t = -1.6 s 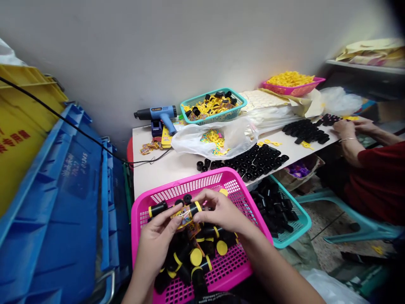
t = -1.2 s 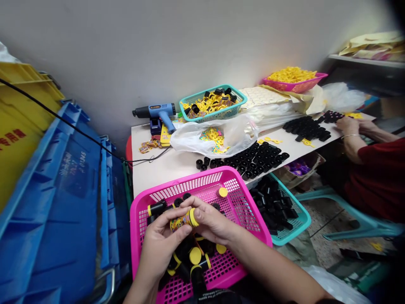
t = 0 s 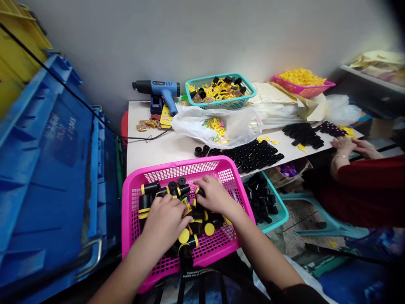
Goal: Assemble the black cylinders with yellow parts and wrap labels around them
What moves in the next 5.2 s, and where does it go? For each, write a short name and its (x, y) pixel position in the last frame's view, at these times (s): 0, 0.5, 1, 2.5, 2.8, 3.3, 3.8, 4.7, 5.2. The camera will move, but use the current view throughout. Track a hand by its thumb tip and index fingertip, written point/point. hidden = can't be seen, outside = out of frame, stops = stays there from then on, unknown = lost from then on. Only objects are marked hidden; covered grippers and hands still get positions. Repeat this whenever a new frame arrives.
black cylinder with yellow cap: hidden (211, 197) (206, 195) (191, 198) (190, 201) (207, 179) hidden hidden hidden
yellow printed label sleeve: hidden hidden (187, 192) (183, 199) (183, 201) (204, 179) hidden hidden hidden
left hand: (189, 213)/(189, 213) (189, 208)/(195, 202) (188, 192)/(181, 183) (192, 204)/(190, 194) (193, 204)/(190, 195) (198, 194)/(196, 173) (190, 220)/(195, 217) (189, 219)/(194, 222) (194, 206)/(195, 211)
right hand: (199, 195)/(193, 184) (207, 186)/(204, 188) (191, 192)/(193, 199) (201, 194)/(187, 188) (199, 197)/(189, 186) (211, 186)/(208, 172) (202, 202)/(198, 202) (218, 186)/(213, 185) (214, 183)/(212, 190)

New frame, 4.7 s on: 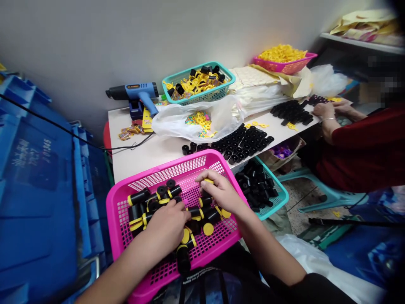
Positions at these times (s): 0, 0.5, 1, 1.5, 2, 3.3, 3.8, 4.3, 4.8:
black cylinder with yellow cap: (207, 187) (206, 192) (175, 204) (181, 188) (172, 197) (204, 165) hidden hidden hidden
yellow printed label sleeve: hidden (186, 212) (155, 196) (153, 205) (156, 206) (202, 166) hidden hidden hidden
black cylinder with yellow cap: hidden hidden hidden hidden hidden hidden hidden (195, 201) (188, 196)
yellow printed label sleeve: hidden hidden hidden hidden hidden hidden hidden (161, 197) (172, 188)
left hand: (180, 222)/(187, 224) (181, 209)/(184, 214) (144, 204)/(147, 206) (147, 203)/(149, 198) (148, 204)/(152, 196) (156, 199)/(162, 189) (175, 210)/(181, 202) (160, 205)/(161, 214) (154, 205)/(151, 197)
right hand: (202, 185)/(197, 184) (197, 183)/(197, 190) (160, 203)/(163, 203) (179, 192)/(173, 180) (169, 204)/(172, 191) (204, 179)/(202, 165) (203, 203)/(197, 199) (197, 200)/(185, 199) (174, 189)/(180, 195)

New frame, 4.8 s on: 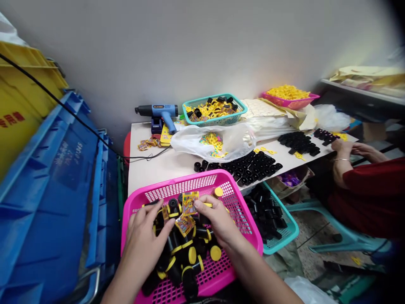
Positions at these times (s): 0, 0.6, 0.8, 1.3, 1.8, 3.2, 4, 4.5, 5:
black cylinder with yellow cap: (206, 212) (201, 201) (193, 204) (194, 204) (193, 209) (187, 225) hidden hidden hidden
yellow printed label sleeve: (190, 202) (174, 217) (173, 216) (171, 215) (175, 215) (179, 227) hidden hidden hidden
yellow printed label sleeve: hidden hidden hidden hidden hidden hidden hidden (183, 206) (170, 206)
left hand: (172, 216)/(168, 208) (175, 214)/(175, 209) (172, 215)/(171, 208) (168, 210)/(168, 203) (170, 216)/(171, 207) (189, 231)/(186, 218) (174, 217)/(175, 208) (181, 209)/(176, 191) (168, 211)/(166, 211)
right hand: (194, 203)/(196, 210) (204, 204)/(201, 190) (201, 206)/(197, 197) (203, 201)/(195, 198) (201, 206)/(194, 203) (196, 219)/(182, 210) (188, 219)/(193, 221) (191, 210)/(186, 193) (210, 250)/(195, 236)

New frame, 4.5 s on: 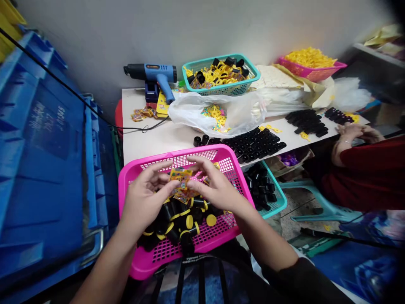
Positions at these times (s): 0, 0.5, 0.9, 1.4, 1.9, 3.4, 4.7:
black cylinder with yellow cap: hidden (202, 212) (203, 180) (190, 191) (185, 189) hidden hidden
yellow printed label sleeve: (181, 178) (167, 178) (175, 183) (174, 195) (176, 190) hidden hidden
black cylinder with yellow cap: hidden hidden hidden hidden hidden (209, 192) (186, 193)
left hand: (179, 182)/(173, 163) (165, 183)/(163, 182) (170, 186)/(166, 184) (173, 187)/(170, 188) (181, 190)/(179, 183) (186, 192)/(180, 174) (184, 197)/(182, 186)
right hand: (189, 182)/(185, 166) (207, 218)/(193, 206) (208, 189)/(207, 170) (191, 199)/(188, 184) (192, 191)/(183, 178) (194, 196)/(199, 199) (192, 199)/(183, 182)

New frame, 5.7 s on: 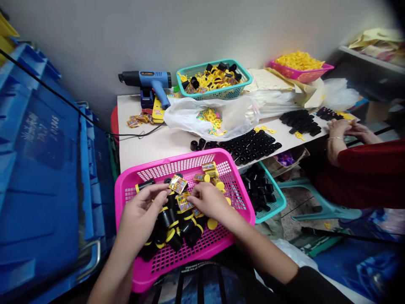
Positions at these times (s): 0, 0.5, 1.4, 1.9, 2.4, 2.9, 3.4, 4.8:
black cylinder with yellow cap: hidden hidden (189, 198) (180, 199) (183, 206) hidden hidden hidden
yellow printed label sleeve: hidden (168, 200) (170, 200) (171, 202) (173, 207) hidden hidden hidden
yellow printed label sleeve: hidden hidden hidden hidden hidden hidden (187, 206) (170, 199)
left hand: (168, 190)/(168, 186) (175, 199)/(171, 198) (166, 199)/(166, 192) (177, 204)/(175, 190) (183, 209)/(180, 194) (169, 196)/(171, 189) (187, 204)/(186, 189) (172, 203)/(171, 191)
right hand: (188, 198)/(194, 201) (189, 210)/(191, 212) (190, 209)/(189, 190) (181, 216)/(179, 192) (187, 213)/(177, 195) (197, 203)/(203, 202) (190, 203)/(188, 199) (183, 209)/(178, 176)

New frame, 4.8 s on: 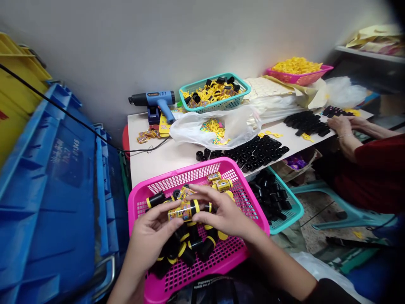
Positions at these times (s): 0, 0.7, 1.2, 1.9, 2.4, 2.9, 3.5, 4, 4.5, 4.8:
black cylinder with yellow cap: hidden hidden hidden (210, 235) (209, 207) (205, 208) (194, 225) (191, 225) (194, 227) (196, 224)
yellow printed label sleeve: hidden hidden hidden (179, 208) (186, 212) (188, 211) (187, 226) (185, 225) (189, 228) (191, 227)
left hand: (181, 216)/(180, 204) (193, 217)/(180, 196) (161, 200)/(162, 194) (180, 210)/(170, 199) (181, 213)/(181, 210) (185, 213)/(185, 204) (198, 229)/(193, 216) (194, 231)/(192, 213) (185, 235)/(186, 215) (188, 228)/(186, 215)
right hand: (193, 221)/(185, 189) (192, 230)/(184, 200) (194, 193)/(201, 194) (205, 244)/(200, 238) (215, 218)/(210, 200) (210, 216)/(199, 200) (204, 227)/(187, 212) (202, 239)/(199, 216) (208, 235)/(198, 211) (209, 221)/(198, 207)

